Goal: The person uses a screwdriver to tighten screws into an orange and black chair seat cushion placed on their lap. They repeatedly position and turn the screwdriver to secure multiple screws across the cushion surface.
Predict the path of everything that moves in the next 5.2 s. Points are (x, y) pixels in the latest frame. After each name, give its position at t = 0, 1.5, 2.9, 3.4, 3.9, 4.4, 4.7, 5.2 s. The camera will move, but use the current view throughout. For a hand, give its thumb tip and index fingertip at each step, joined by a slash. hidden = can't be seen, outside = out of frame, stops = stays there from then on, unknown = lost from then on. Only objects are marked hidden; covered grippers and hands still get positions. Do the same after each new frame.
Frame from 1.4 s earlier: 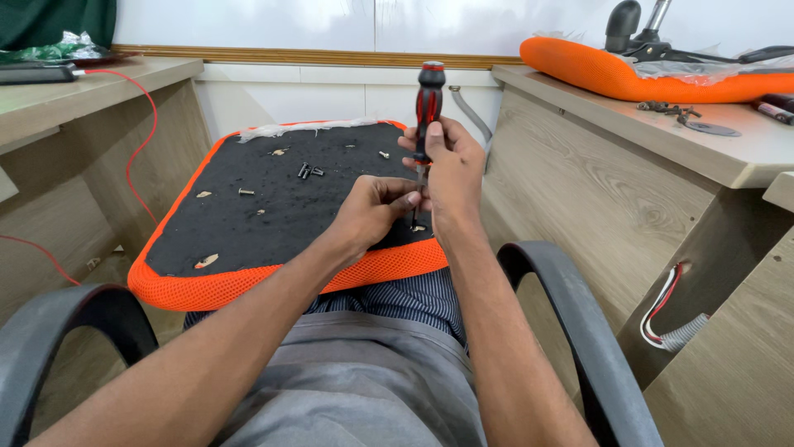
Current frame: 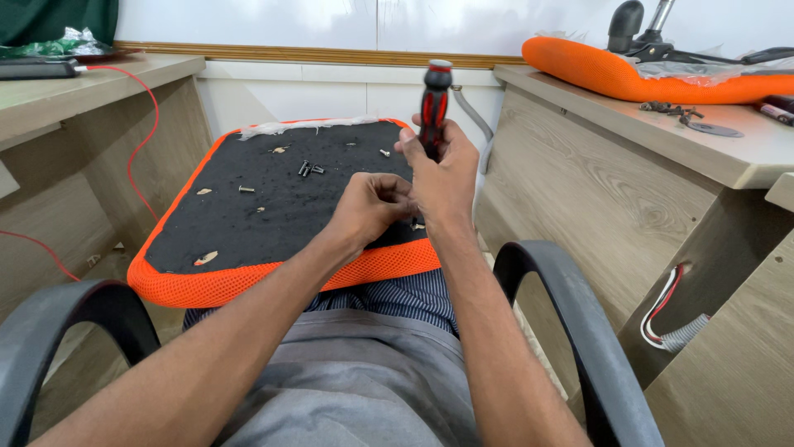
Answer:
red and black screwdriver: (431, 134) (423, 137) (447, 122) (463, 129) (448, 119) (428, 122) (410, 133) (395, 140)
left hand: (417, 206)/(421, 200) (425, 214)/(426, 212) (422, 218)/(426, 213) (427, 219)/(427, 218) (419, 205)/(426, 207) (413, 209)/(421, 203) (417, 213)/(421, 209) (418, 218)/(423, 209)
right hand: (407, 134)/(414, 122) (414, 109)/(411, 111) (419, 69)/(431, 105) (451, 73)/(446, 101) (429, 58)/(437, 94) (404, 76)/(423, 95) (370, 110)/(405, 129) (351, 129)/(385, 144)

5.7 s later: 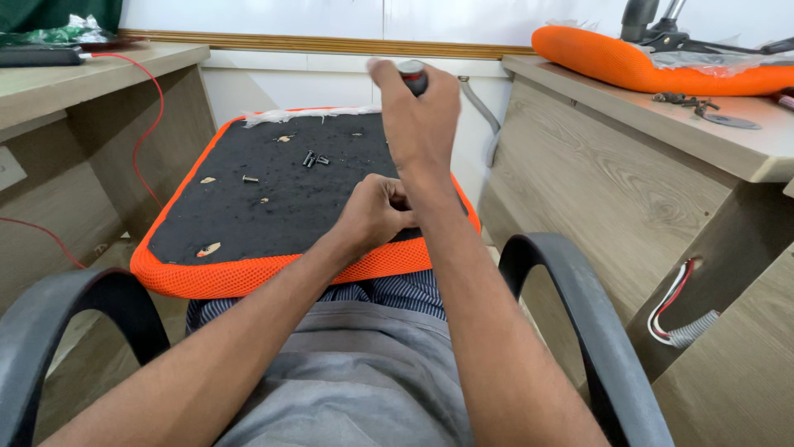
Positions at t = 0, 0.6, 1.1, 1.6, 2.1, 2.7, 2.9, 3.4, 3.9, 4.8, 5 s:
red and black screwdriver: (411, 114) (449, 111) (437, 116) (427, 117) (440, 121) (435, 121) (442, 120) (432, 118) (418, 118) (410, 118) (427, 118)
left hand: (425, 217)/(424, 212) (429, 200)/(434, 190) (430, 196)/(435, 199) (427, 198)/(428, 189) (425, 197)/(428, 196) (428, 202)/(425, 199) (427, 200)/(429, 196) (426, 201)/(432, 194) (428, 204)/(418, 200) stops
right hand: (375, 56)/(396, 102) (426, 57)/(439, 92) (402, 83)/(419, 114) (423, 128)/(416, 135) (451, 131)/(423, 132) (437, 127)/(426, 127) (456, 122)/(429, 127) (431, 120)/(425, 116) (430, 123)/(409, 131) (411, 127)/(408, 126) (442, 118)/(416, 130)

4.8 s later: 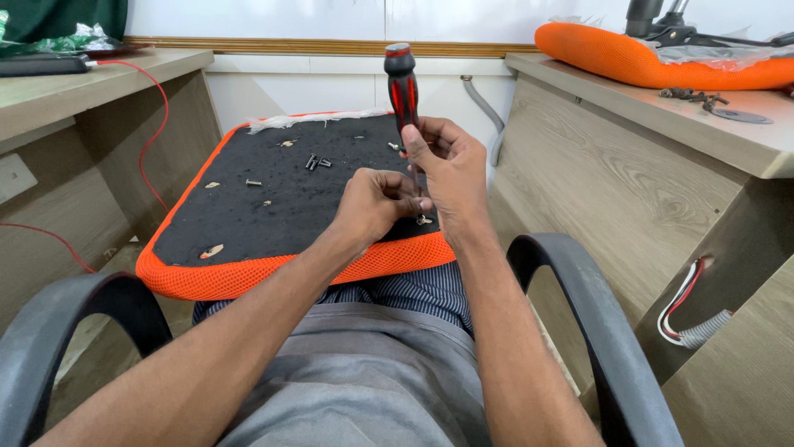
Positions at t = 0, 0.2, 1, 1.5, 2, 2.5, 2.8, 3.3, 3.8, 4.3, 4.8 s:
red and black screwdriver: (407, 120) (423, 120) (422, 118) (426, 111) (437, 112) (443, 113) (444, 116) (447, 113) (441, 109) (431, 109) (434, 109)
left hand: (428, 205)/(420, 209) (428, 204)/(422, 206) (425, 199)/(418, 201) (330, 263)/(308, 264) (258, 303)/(213, 296) (272, 274)/(258, 250) (302, 325)/(269, 341) (471, 339)/(479, 273) (487, 325)/(495, 315) (517, 339)/(534, 325) (487, 356)/(491, 346)
right hand: (408, 129)/(405, 128) (438, 119)/(413, 132) (411, 125)/(408, 124) (430, 120)/(427, 104) (433, 119)/(415, 127) (440, 117)/(418, 129) (442, 113)/(421, 134) (445, 108)/(420, 136) (440, 107)/(413, 137) (428, 108)/(404, 136) (434, 114)/(420, 125)

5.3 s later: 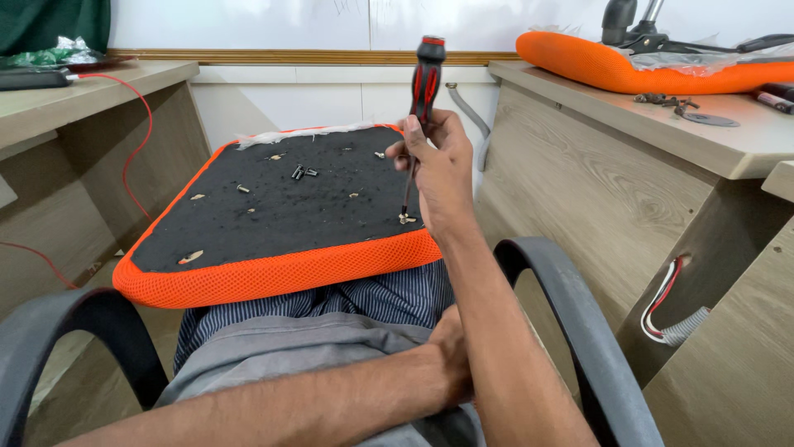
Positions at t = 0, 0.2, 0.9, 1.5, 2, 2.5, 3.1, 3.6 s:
red and black screwdriver: (421, 115) (412, 116) (384, 122) (398, 120) (403, 120) (397, 120) (393, 122) (387, 125)
left hand: (474, 357)/(482, 353) (494, 352)/(499, 352) (459, 379)/(471, 359) (460, 426)/(474, 416) (457, 394)/(484, 379) (468, 399)/(486, 355) (472, 406)/(489, 361) (471, 392)/(491, 357)
right hand: (410, 115)/(410, 113) (409, 118)/(398, 117) (376, 155)/(383, 131) (398, 151)/(390, 133) (392, 150)/(393, 130) (389, 158)/(387, 142) (387, 158)/(385, 145) (381, 163)/(379, 143)

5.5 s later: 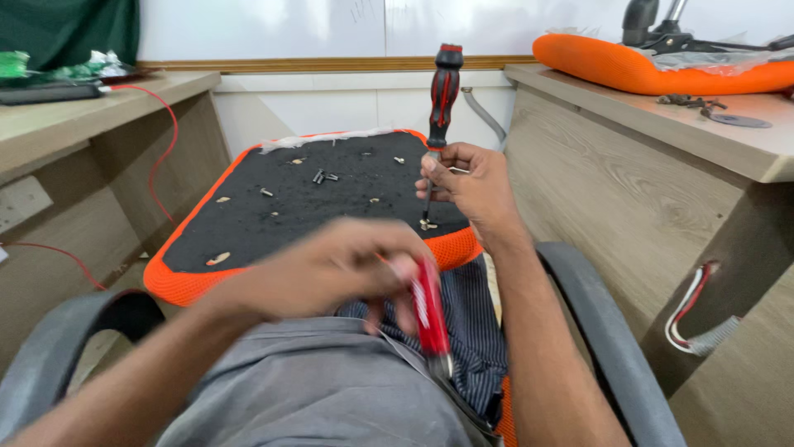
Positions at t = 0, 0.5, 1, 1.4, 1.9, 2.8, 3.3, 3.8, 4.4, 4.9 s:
red and black screwdriver: (439, 123) (430, 122) (431, 124) (443, 126) (423, 131) (434, 130) (440, 130) (417, 131) (408, 134) (418, 129)
right hand: (423, 158)/(426, 168) (417, 158)/(420, 168) (419, 168)/(423, 169) (431, 170)/(426, 161) (420, 168)/(423, 166) (425, 172)/(425, 171) (427, 171)/(426, 163) (415, 168)/(418, 168) stops

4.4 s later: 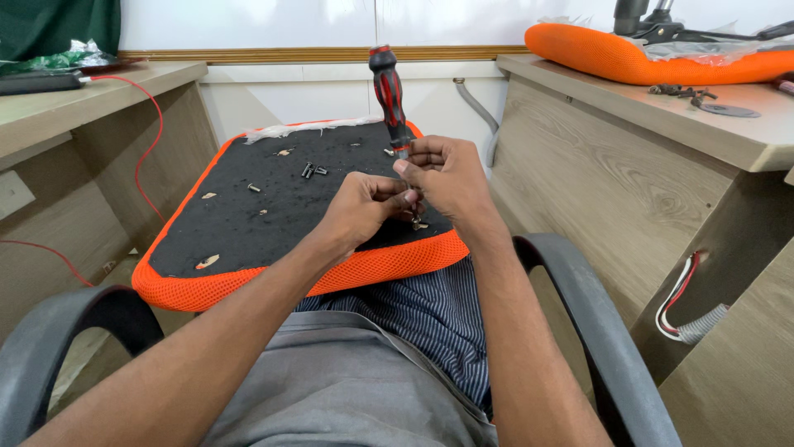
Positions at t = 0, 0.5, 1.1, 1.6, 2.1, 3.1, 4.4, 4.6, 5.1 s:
red and black screwdriver: (396, 125) (406, 120) (426, 121) (427, 120) (426, 120) (414, 119) (413, 119) (416, 119) (421, 118)
right hand: (400, 166)/(402, 159) (404, 162)/(406, 165) (416, 139)/(411, 140) (417, 125)/(421, 114) (421, 125)/(418, 118) (420, 122)/(422, 111) (415, 120)/(412, 110) (411, 116)/(409, 113) (409, 122)/(418, 112)

